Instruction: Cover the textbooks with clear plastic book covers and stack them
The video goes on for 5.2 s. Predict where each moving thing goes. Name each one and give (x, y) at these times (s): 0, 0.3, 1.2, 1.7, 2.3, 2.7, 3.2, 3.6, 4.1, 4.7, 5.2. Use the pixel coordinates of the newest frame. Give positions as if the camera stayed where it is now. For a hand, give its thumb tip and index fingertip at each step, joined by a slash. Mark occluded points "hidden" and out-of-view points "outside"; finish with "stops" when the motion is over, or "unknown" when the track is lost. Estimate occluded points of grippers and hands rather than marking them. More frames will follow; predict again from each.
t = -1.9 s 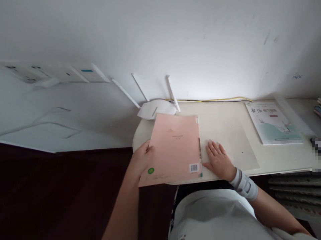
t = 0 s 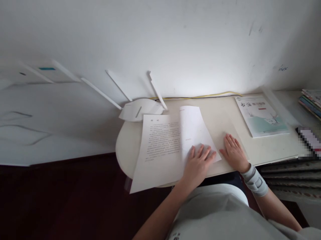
pink history textbook: (173, 145) (173, 146) (178, 145) (186, 146) (187, 146) (187, 146) (187, 146) (188, 146) (189, 146) (191, 146) (191, 147)
clear plastic book cover: (218, 132) (218, 132) (219, 131) (215, 136) (214, 137) (213, 137) (213, 137) (214, 137) (213, 139) (217, 140) (218, 140)
left hand: (208, 161)/(215, 154) (208, 161)/(216, 154) (221, 155)/(224, 147) (235, 174)/(230, 158) (204, 153)/(205, 141) (202, 155)/(204, 145) (201, 156)/(204, 146) (201, 157)/(204, 147) (176, 146)/(174, 132) (151, 142)/(145, 133) (153, 143)/(151, 135)
right hand: (221, 149)/(223, 138) (227, 146)/(222, 138) (230, 141)/(227, 142) (225, 147)/(222, 140) (217, 121)/(216, 119) (218, 111)/(216, 111) (214, 109)/(212, 108) (215, 109)/(214, 111) (199, 143)/(203, 127) (210, 145)/(211, 128) (214, 117)/(215, 114)

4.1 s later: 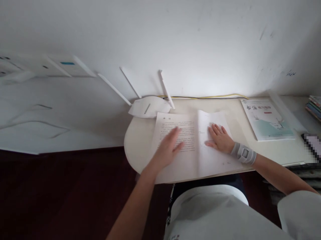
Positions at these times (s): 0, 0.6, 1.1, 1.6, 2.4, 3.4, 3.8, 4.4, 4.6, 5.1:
pink history textbook: (194, 145) (196, 146) (196, 146) (195, 146) (202, 146) (202, 147) (202, 147) (202, 146) (203, 146) (208, 145)
clear plastic book cover: (219, 140) (222, 141) (222, 141) (221, 142) (227, 141) (228, 142) (228, 142) (229, 142) (229, 142) (231, 141)
left hand: (183, 144)/(181, 131) (158, 138)/(153, 130) (160, 140)/(158, 132) (160, 141)/(157, 132) (157, 140)/(156, 132) (161, 141)/(160, 132) (163, 139)/(161, 132) (224, 128)/(222, 118) (221, 131)/(220, 120) (227, 128)/(225, 118)
right hand: (204, 143)/(208, 127) (215, 145)/(216, 129) (220, 118)/(220, 115) (214, 122)/(215, 117) (205, 166)/(206, 145) (206, 132)/(212, 121) (210, 126)/(213, 117) (235, 115)/(233, 110) (234, 116)/(233, 111) (235, 113)/(234, 108)

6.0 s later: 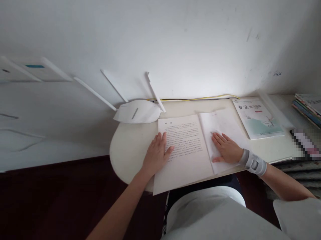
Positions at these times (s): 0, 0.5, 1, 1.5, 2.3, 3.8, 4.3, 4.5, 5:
pink history textbook: (200, 148) (203, 147) (193, 148) (196, 148) (196, 145) (208, 145) (210, 144) (214, 145) (220, 141)
clear plastic book cover: (226, 140) (228, 140) (215, 144) (196, 148) (192, 147) (194, 142) stops
left hand: (171, 147)/(164, 134) (176, 148)/(168, 135) (170, 142)/(166, 130) (158, 145)/(159, 134) (165, 155)/(165, 145) (155, 167)/(156, 156) (162, 143)/(173, 143) (193, 132)/(204, 134) (272, 209)/(267, 183)
right hand: (213, 162)/(212, 138) (235, 124)/(237, 120) unknown

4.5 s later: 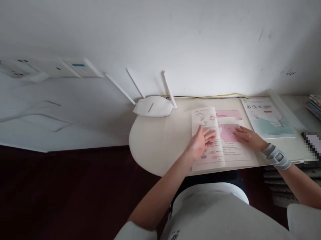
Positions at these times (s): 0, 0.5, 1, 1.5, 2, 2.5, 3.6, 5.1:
pink history textbook: (221, 141) (227, 135) (229, 138) (226, 137) (230, 138) (231, 136) (220, 140) (218, 139)
left hand: (202, 126)/(212, 129) (274, 200)/(271, 178) (213, 151)/(209, 140) (204, 156)/(200, 143) (224, 158)/(219, 141) (220, 141)/(223, 145) (182, 139)/(181, 133) (189, 146)/(181, 134)
right hand: (238, 138)/(233, 133) (246, 116)/(235, 106) (223, 148)/(220, 134) (212, 153)/(206, 138) (242, 136)/(246, 129) (232, 142)/(221, 129) (194, 141)/(194, 129) (194, 171)/(190, 166)

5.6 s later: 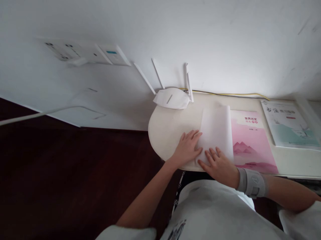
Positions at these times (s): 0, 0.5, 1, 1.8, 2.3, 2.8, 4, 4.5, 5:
pink history textbook: (234, 140) (234, 140) (233, 139) (231, 139) (227, 139) (227, 139) (225, 138) (237, 135) (241, 138)
clear plastic book cover: (200, 133) (196, 132) (204, 135) (206, 136) (200, 135) (202, 136) (197, 137) (244, 131) (248, 135)
left hand: (199, 146)/(201, 135) (194, 151)/(201, 141) (197, 149)/(203, 141) (211, 159)/(211, 148) (208, 167)/(211, 164) (211, 172)/(215, 169) (177, 123)/(178, 129) (212, 99)/(222, 96) (248, 124)/(244, 110)
right hand: (205, 169)/(199, 161) (205, 165)/(200, 157) (213, 151)/(208, 141) (219, 117)/(221, 108) (219, 113)/(219, 106) (215, 120)/(215, 110) (212, 134)/(219, 120) unknown

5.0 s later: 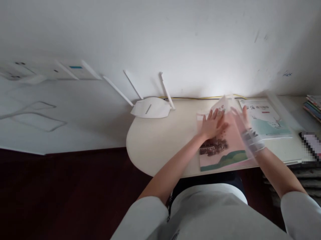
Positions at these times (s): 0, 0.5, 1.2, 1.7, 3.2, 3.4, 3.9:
pink history textbook: (223, 138) (220, 138) (211, 145) stops
clear plastic book cover: (228, 135) (221, 138) (211, 144) stops
left hand: (227, 124)/(222, 111) (218, 118)/(214, 110) (177, 125)/(173, 131) (182, 123)/(182, 125) (222, 164)/(219, 146) (217, 160)/(213, 142) (181, 131)/(178, 125)
right hand: (242, 108)/(230, 105) (224, 153)/(224, 138) (227, 122)/(233, 118) (231, 120)/(231, 121) (206, 146)/(203, 132) (213, 140)/(210, 128) (229, 124)/(230, 120)

